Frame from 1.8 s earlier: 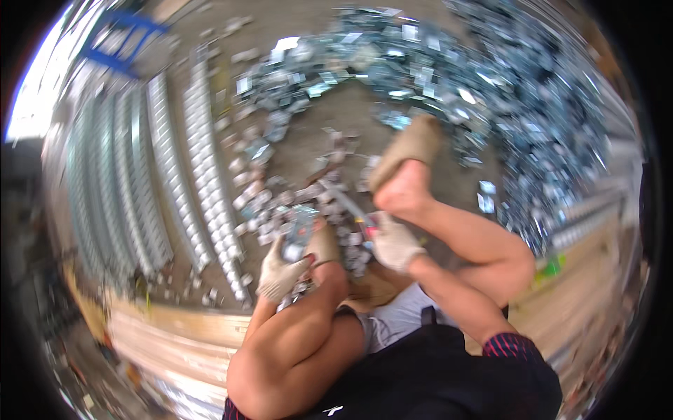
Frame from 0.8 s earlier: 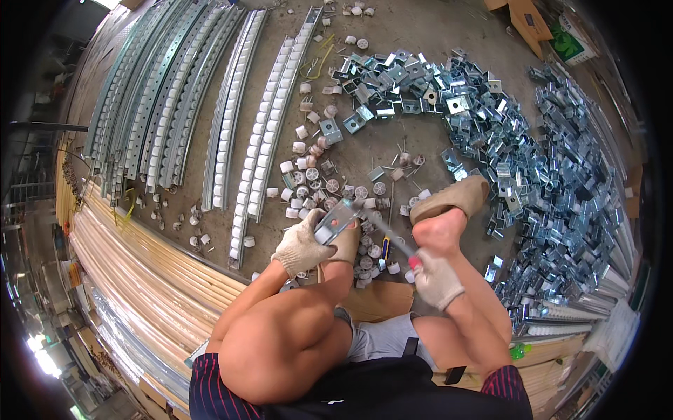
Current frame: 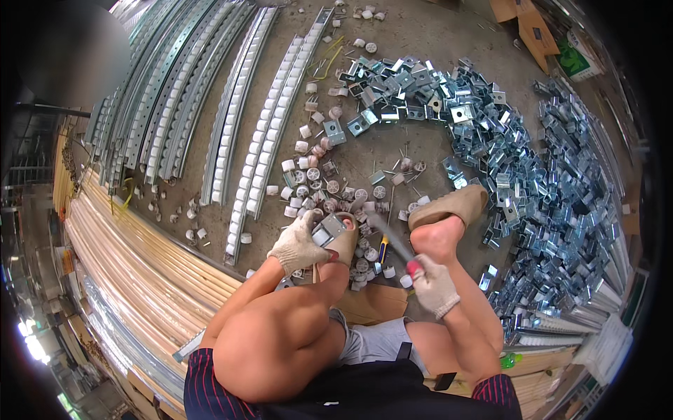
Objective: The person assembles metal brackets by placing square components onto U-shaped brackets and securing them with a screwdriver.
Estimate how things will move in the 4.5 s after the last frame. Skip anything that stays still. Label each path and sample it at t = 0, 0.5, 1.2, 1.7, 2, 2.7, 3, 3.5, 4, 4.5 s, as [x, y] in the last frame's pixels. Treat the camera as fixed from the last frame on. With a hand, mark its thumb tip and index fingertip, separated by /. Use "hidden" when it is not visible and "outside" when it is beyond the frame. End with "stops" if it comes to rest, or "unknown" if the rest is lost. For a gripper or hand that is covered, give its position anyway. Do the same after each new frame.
metal roller track with white rollers: [319, 239] [278, 266] [223, 230] [550, 181] [617, 295] [628, 257] hidden hidden hidden hidden
metal roller track with white rollers: [225, 103] [225, 103] [225, 103] [225, 103] [225, 103] [225, 103] [225, 103] [225, 103] [202, 105] [197, 138]
metal-handled hammer: [391, 236] [398, 223] [392, 228] [388, 232] stops
left hand: [328, 261]/[321, 230] [321, 308]/[319, 284] [322, 265]/[313, 234] [365, 251]/[378, 218] [378, 253]/[392, 228] [343, 232]/[346, 206] [279, 193]/[264, 173] [227, 185]/[201, 190] [234, 183]/[219, 191] [239, 244]/[223, 231]
right hand: [415, 262]/[413, 257] [402, 265]/[409, 251] [368, 275]/[360, 245] [466, 274]/[470, 270] [589, 297]/[581, 295] [596, 252]/[610, 251] [597, 274]/[609, 271] [537, 236]/[549, 221] [501, 235]/[513, 219] [471, 231]/[482, 213]

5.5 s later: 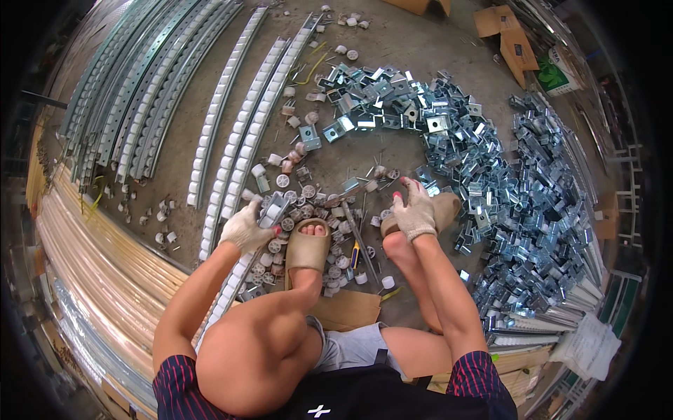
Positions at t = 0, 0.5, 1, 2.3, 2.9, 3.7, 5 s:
metal roller track with white rollers: [236, 275] [258, 270] [268, 280] [256, 288] [262, 289] [274, 289] [261, 280]
metal-handled hammer: [356, 236] [356, 236] [356, 236] [356, 236] [356, 236] [356, 236] [352, 214]
shiny metal bracket with a hole: hidden [397, 107] [393, 111] [333, 188] [323, 212] [327, 222] [315, 196]
left hand: [275, 231]/[258, 199] [297, 235]/[282, 216] [311, 248]/[297, 230] [315, 245]/[296, 228] [318, 246]/[305, 220] [324, 254]/[316, 224] [310, 238]/[291, 208]
right hand: [397, 195]/[404, 179] [393, 135]/[395, 112] [384, 140]/[386, 120] [339, 189]/[346, 171] [329, 185]/[325, 190] [329, 196]/[331, 202] [354, 233]/[363, 227]

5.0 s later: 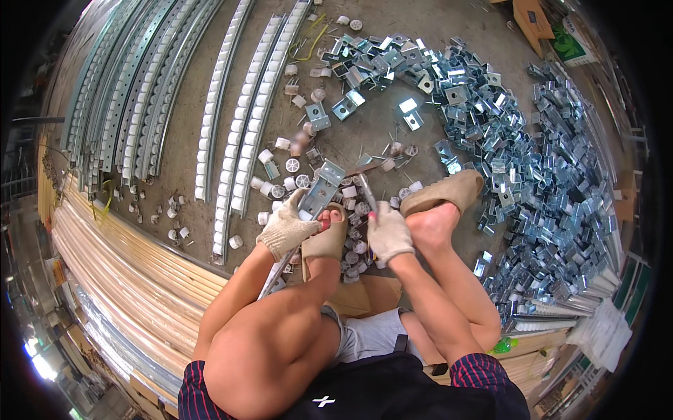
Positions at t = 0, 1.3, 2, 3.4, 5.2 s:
metal roller track with white rollers: [276, 273] [283, 277] [278, 260] [113, 287] [276, 282]
metal-handled hammer: [368, 195] [407, 174] [373, 190] [381, 219] [381, 219]
shiny metal bracket with a hole: [327, 181] [332, 197] [309, 192] hidden [174, 346]
left hand: [324, 227]/[302, 193] [334, 227]/[316, 201] [307, 223]/[292, 199] [23, 264]/[31, 251] [335, 232]/[319, 213]
right hand: [371, 216]/[380, 209] [423, 188]/[419, 166] [389, 211]/[388, 192] [410, 136]/[418, 121] [382, 231]/[389, 223]

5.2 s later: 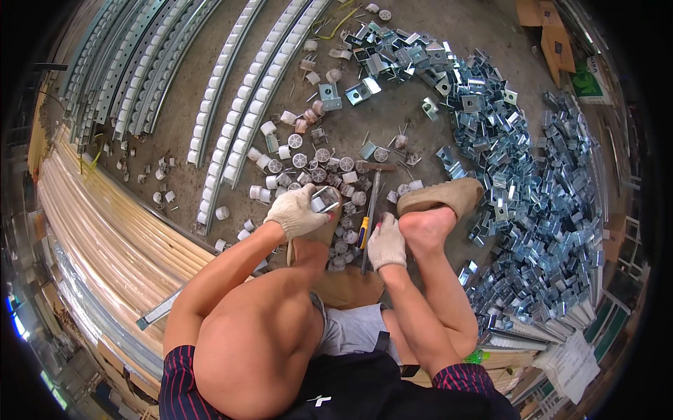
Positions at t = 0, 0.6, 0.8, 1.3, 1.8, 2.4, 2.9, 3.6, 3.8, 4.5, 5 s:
metal roller track with white rollers: [258, 262] [245, 254] [253, 244] [253, 246] [258, 241] [253, 245] [255, 245] [265, 249] [262, 249] [214, 263] [250, 255]
yellow and black screwdriver: [366, 223] [372, 213] [368, 211] [362, 244] [349, 239] [345, 240] [351, 231] [379, 209] [367, 210] [364, 224] [364, 224]
shiny metal bracket with a hole: [145, 321] [147, 328] [147, 332] [148, 329] [149, 329] [148, 332] [146, 331] [148, 332] [146, 333] [129, 316] [142, 325]
shiny metal bracket with a hole: hidden [396, 99] [396, 99] [396, 99] [396, 99] [396, 99] [396, 99] [396, 99] [396, 99] [420, 95] [363, 190]
small white plastic roller: hidden hidden hidden hidden [338, 200] [329, 192] [330, 183] [358, 132] stops
left hand: [324, 218]/[309, 196] [327, 217]/[318, 193] [330, 215]/[318, 193] [331, 218]/[317, 194] [328, 216]/[319, 193] [325, 212]/[309, 198] [326, 209]/[311, 197] [326, 211]/[311, 199] [323, 213]/[308, 200] [324, 214]/[317, 198] [338, 225]/[327, 193]
right hand: [371, 223]/[379, 216] [363, 231]/[380, 226] [358, 229]/[378, 210] [381, 272]/[378, 247] [344, 271]/[355, 245] [345, 266]/[356, 240] [355, 245]/[346, 235] [375, 224]/[384, 210] [367, 215]/[376, 203] [413, 102]/[424, 97] [374, 179]/[379, 174]

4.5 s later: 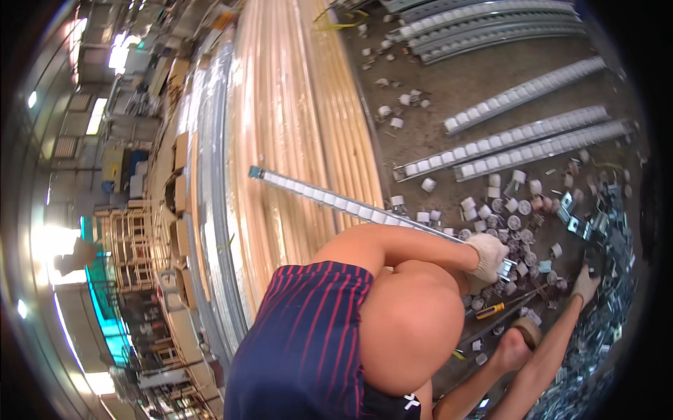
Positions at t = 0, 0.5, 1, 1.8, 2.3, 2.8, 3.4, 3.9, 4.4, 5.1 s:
metal roller track with white rollers: [373, 214] [429, 249] [440, 268] [476, 285] [479, 289] [479, 289] [488, 264] [488, 267] [491, 273] [491, 274]
metal-handled hammer: [510, 313] [510, 313] [510, 313] [510, 313] [510, 313] [510, 313] [500, 308] [541, 311] [526, 298] [502, 288]
shiny metal bracket with a hole: [257, 172] [283, 201] [289, 207] hidden hidden hidden hidden hidden hidden hidden
shiny metal bracket with a hole: [592, 260] [535, 295] [517, 293] [506, 296] [514, 301] [507, 300] [521, 275] [524, 278] [524, 285] [518, 284]
left hand: [483, 273]/[488, 256] [488, 292]/[499, 262] [475, 293]/[490, 268] [468, 295]/[490, 267] [469, 294]/[491, 275] [469, 291]/[486, 274] [476, 274]/[490, 247] [482, 281]/[491, 250] [483, 285]/[493, 257] [483, 287]/[493, 253]
right hand: [582, 257]/[589, 261] [529, 287]/[533, 287] [512, 275]/[511, 283] [498, 269]/[497, 272] [504, 278]/[505, 284] [500, 274]/[497, 274] [507, 288]/[517, 289] [539, 315]/[543, 303] [520, 311]/[525, 298] [506, 305]/[512, 292]

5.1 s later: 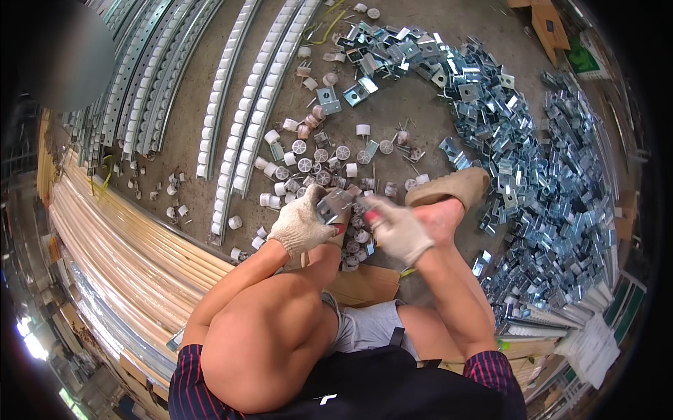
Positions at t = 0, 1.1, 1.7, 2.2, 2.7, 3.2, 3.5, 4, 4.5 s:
metal roller track with white rollers: [320, 219] [267, 252] [425, 117] [628, 255] [625, 267] hidden hidden hidden hidden
metal roller track with white rollers: [241, 113] [241, 113] [241, 113] [241, 113] [241, 113] [241, 113] [241, 113] [217, 136] [212, 146]
metal-handled hammer: [360, 206] [383, 199] stops
shiny metal bracket with a hole: [335, 205] [313, 221] hidden hidden hidden hidden hidden hidden hidden
left hand: [339, 227]/[319, 198] [262, 262]/[257, 241] [343, 270]/[361, 198] [319, 236]/[333, 204] [319, 240]/[331, 210] [285, 186]/[272, 169] [253, 194]/[229, 176] [237, 222]/[201, 217] [230, 223]/[203, 217]
right hand: [378, 212]/[373, 197] [330, 231]/[310, 206] [380, 267]/[384, 253] [603, 234]/[594, 228] [607, 242]/[611, 252] [513, 212]/[527, 200] [481, 220]/[489, 207] [485, 218]/[490, 208] [488, 221]/[492, 212]

